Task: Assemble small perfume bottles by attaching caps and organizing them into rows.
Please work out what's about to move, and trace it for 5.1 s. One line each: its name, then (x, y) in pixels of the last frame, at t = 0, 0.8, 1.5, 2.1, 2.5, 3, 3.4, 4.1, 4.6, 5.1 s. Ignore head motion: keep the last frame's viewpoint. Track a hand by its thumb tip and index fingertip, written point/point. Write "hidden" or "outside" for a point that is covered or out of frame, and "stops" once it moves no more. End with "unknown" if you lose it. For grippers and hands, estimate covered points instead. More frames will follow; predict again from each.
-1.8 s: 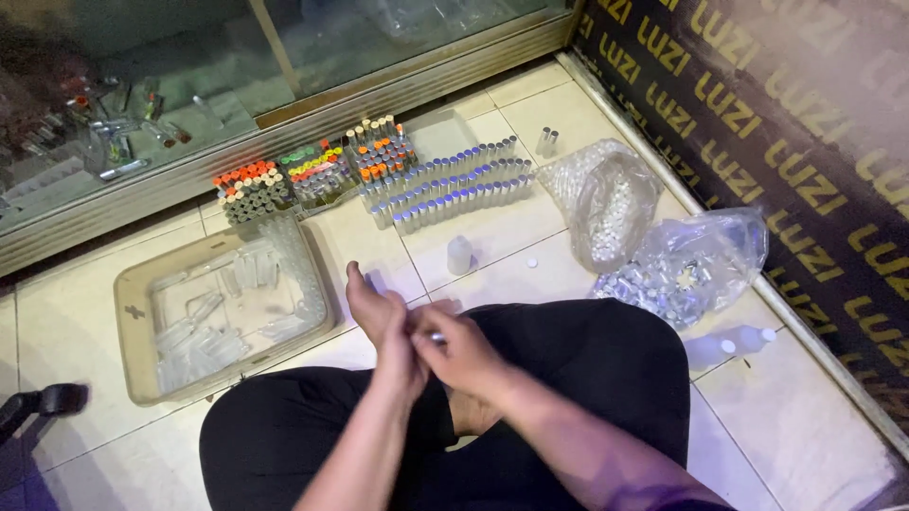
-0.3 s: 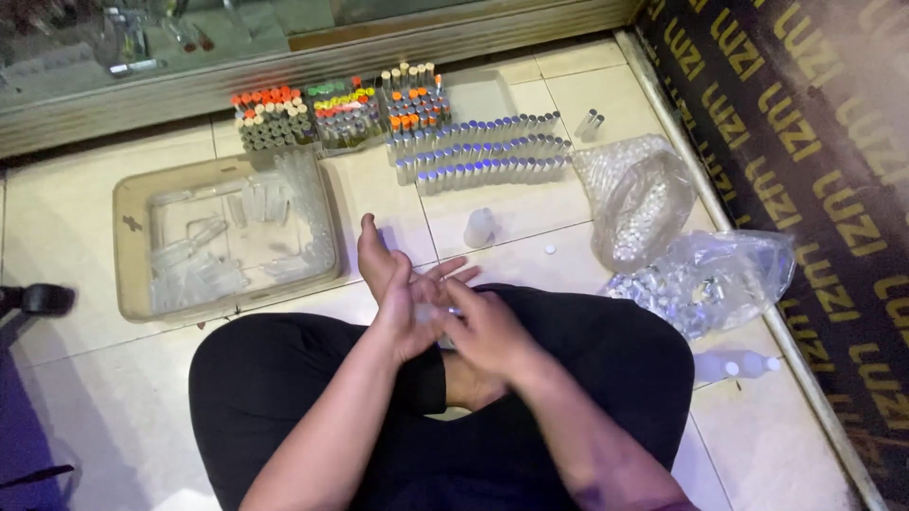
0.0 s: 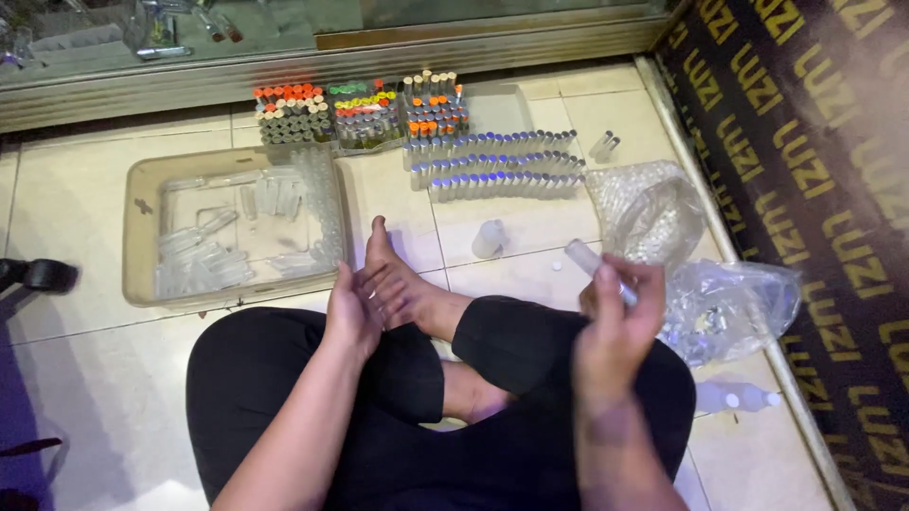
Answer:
frosted perfume bottle with silver cap: (598, 271) (485, 342) (586, 271) (443, 326) (485, 300) (478, 306) (626, 279) (449, 328) (458, 344) (479, 327)
left hand: (338, 261)/(379, 264) (374, 276)/(405, 284) (329, 256)/(371, 252) (392, 262)/(439, 269) (393, 257)/(429, 260) (398, 246)/(432, 245) (352, 266)/(390, 267) (408, 271)/(476, 280) (392, 270)/(455, 285) (406, 288)/(464, 302)
right hand: (606, 268)/(610, 263) (478, 344)/(475, 335) (576, 274)/(587, 270) (433, 333)/(438, 324) (487, 311)/(486, 313) (461, 321)/(464, 320) (621, 277)/(637, 268) (441, 330)/(447, 320) (448, 348)/(445, 338) (469, 344)/(473, 318)

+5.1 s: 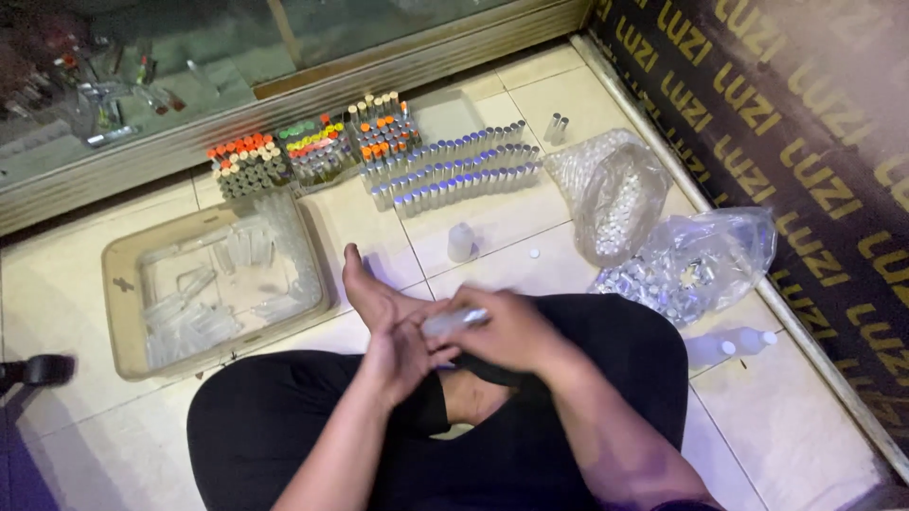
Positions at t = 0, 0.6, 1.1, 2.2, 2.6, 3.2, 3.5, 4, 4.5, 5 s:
frosted perfume bottle with silver cap: (453, 322) (521, 273) (523, 268) (511, 273) (534, 245) (427, 331) (512, 265) (529, 261) (539, 246) (525, 252)
left hand: (382, 299)/(444, 301) (352, 289)/(403, 286) (330, 293)/(377, 291) (313, 260)/(359, 238) (324, 286)/(361, 273) (350, 277)/(400, 275) (340, 294)/(394, 295) (336, 294)/(397, 295) (325, 287)/(380, 288) (319, 281)/(372, 275)
right hand: (446, 340)/(446, 314) (512, 276)/(504, 263) (517, 271)/(513, 270) (489, 276)/(499, 261) (507, 262)/(508, 261) (403, 332)/(410, 327) (501, 267)/(498, 259) (518, 250)/(520, 253) (539, 238)/(542, 235) (526, 240)/(529, 247)

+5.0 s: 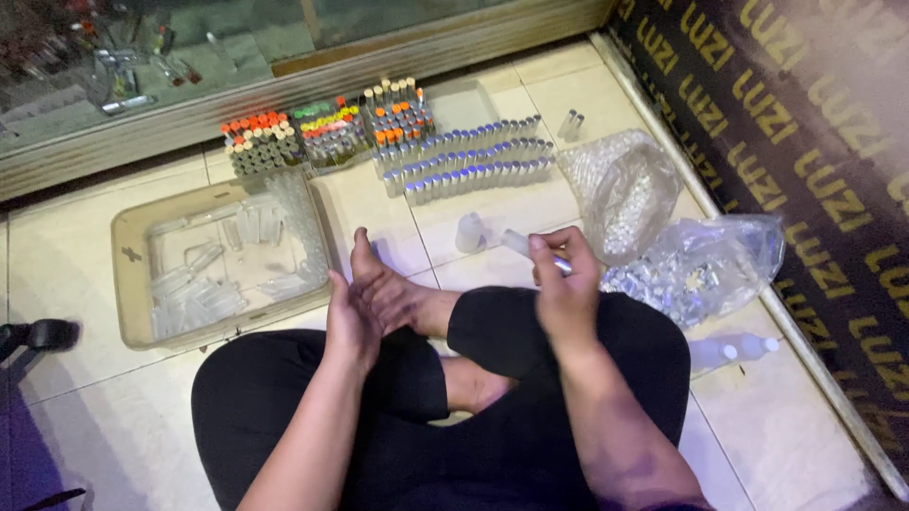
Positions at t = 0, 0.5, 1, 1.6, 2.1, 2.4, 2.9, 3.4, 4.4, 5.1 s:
frosted perfume bottle with silver cap: (537, 253) (535, 260) (529, 256) (425, 334) (440, 326) (447, 316) (421, 342) (435, 347) (483, 303) (527, 281)
left hand: (329, 271)/(380, 268) (324, 272)/(374, 264) (317, 275)/(367, 267) (383, 266)/(440, 271) (375, 275)/(432, 271) (363, 253)/(410, 238) (373, 277)/(448, 287) (369, 280)/(444, 283) (358, 278)/(432, 281) (345, 282)/(411, 285)
right hand: (538, 240)/(540, 247) (537, 256)/(536, 261) (532, 248)/(531, 250) (418, 331)/(421, 333) (428, 323)/(431, 316) (432, 312)/(435, 304) (406, 337)/(413, 336) (418, 345)/(420, 338) (468, 297)/(472, 301) (523, 273)/(523, 265)

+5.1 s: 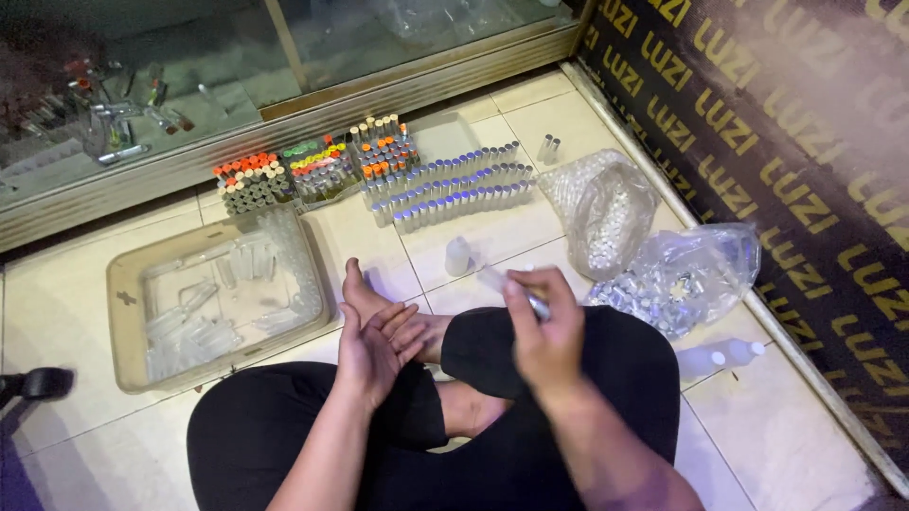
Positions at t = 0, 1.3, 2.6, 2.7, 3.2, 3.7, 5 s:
frosted perfume bottle with silver cap: (514, 292) (451, 324) (433, 342) (464, 330) (473, 319) (439, 349) (424, 374)
left hand: (340, 305)/(405, 305) (380, 292)/(444, 286) (351, 302)/(408, 286) (353, 303)/(416, 288) (332, 286)/(376, 258) (326, 299)/(400, 280) (336, 299)/(424, 281)
right hand: (509, 285)/(510, 277) (440, 324)/(445, 318) (415, 341)/(425, 342) (451, 329)/(459, 328) (454, 308)/(458, 319) (426, 353)/(428, 345) (416, 375)/(411, 367)

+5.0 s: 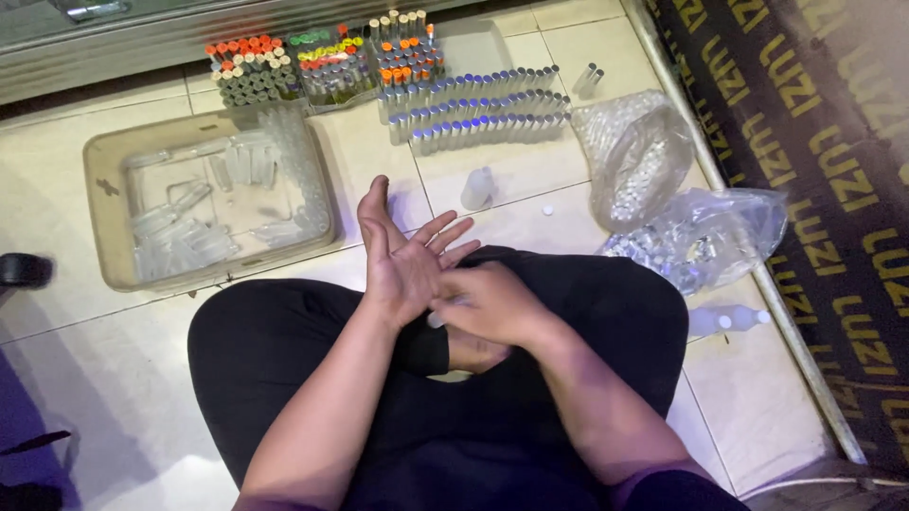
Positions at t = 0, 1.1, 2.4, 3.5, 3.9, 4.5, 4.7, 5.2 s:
frosted perfume bottle with silver cap: (447, 309) (488, 270) (496, 268) (453, 288) (453, 294) (448, 292) (508, 264) (451, 289)
left hand: (359, 220)/(454, 212) (368, 225)/(461, 221) (342, 219)/(438, 207) (363, 216)/(454, 207) (380, 229)/(461, 227) (379, 226)/(466, 225) (374, 231)/(462, 227) (376, 228)/(471, 226)
right hand: (439, 310)/(434, 302) (482, 269)/(480, 270) (487, 262)/(493, 265) (429, 286)/(448, 282) (437, 297)/(453, 295) (426, 294)/(435, 280) (501, 252)/(505, 259) (437, 293)/(429, 275)

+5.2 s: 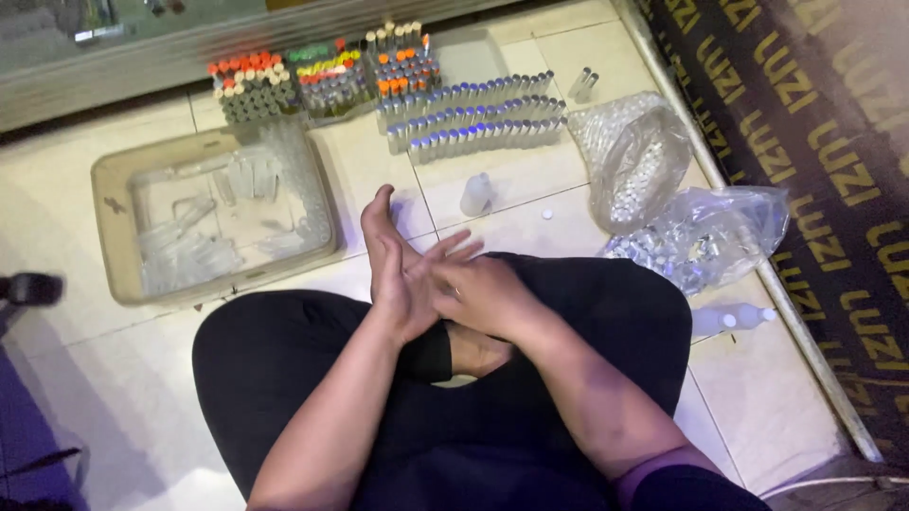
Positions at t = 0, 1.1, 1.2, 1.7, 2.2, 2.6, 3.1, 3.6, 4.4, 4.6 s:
frosted perfume bottle with silver cap: (452, 294) (474, 298) (493, 264) (453, 312) (550, 237) (511, 252) (468, 305) (467, 272) (457, 292) (492, 249)
left hand: (376, 235)/(470, 231) (353, 225)/(441, 213) (345, 221)/(436, 207) (371, 225)/(450, 221) (338, 219)/(420, 214) (342, 217)/(428, 210) (347, 228)/(442, 223) (352, 219)/(390, 188) (350, 214)/(422, 207) (344, 212)/(401, 189)
right hand: (438, 298)/(430, 280) (464, 295)/(470, 293) (485, 253)/(493, 262) (441, 312)/(433, 296) (529, 230)/(532, 236) (503, 228)/(509, 247) (453, 307)/(441, 290) (455, 276)/(455, 272) (452, 298)/(456, 295) (484, 237)/(487, 240)

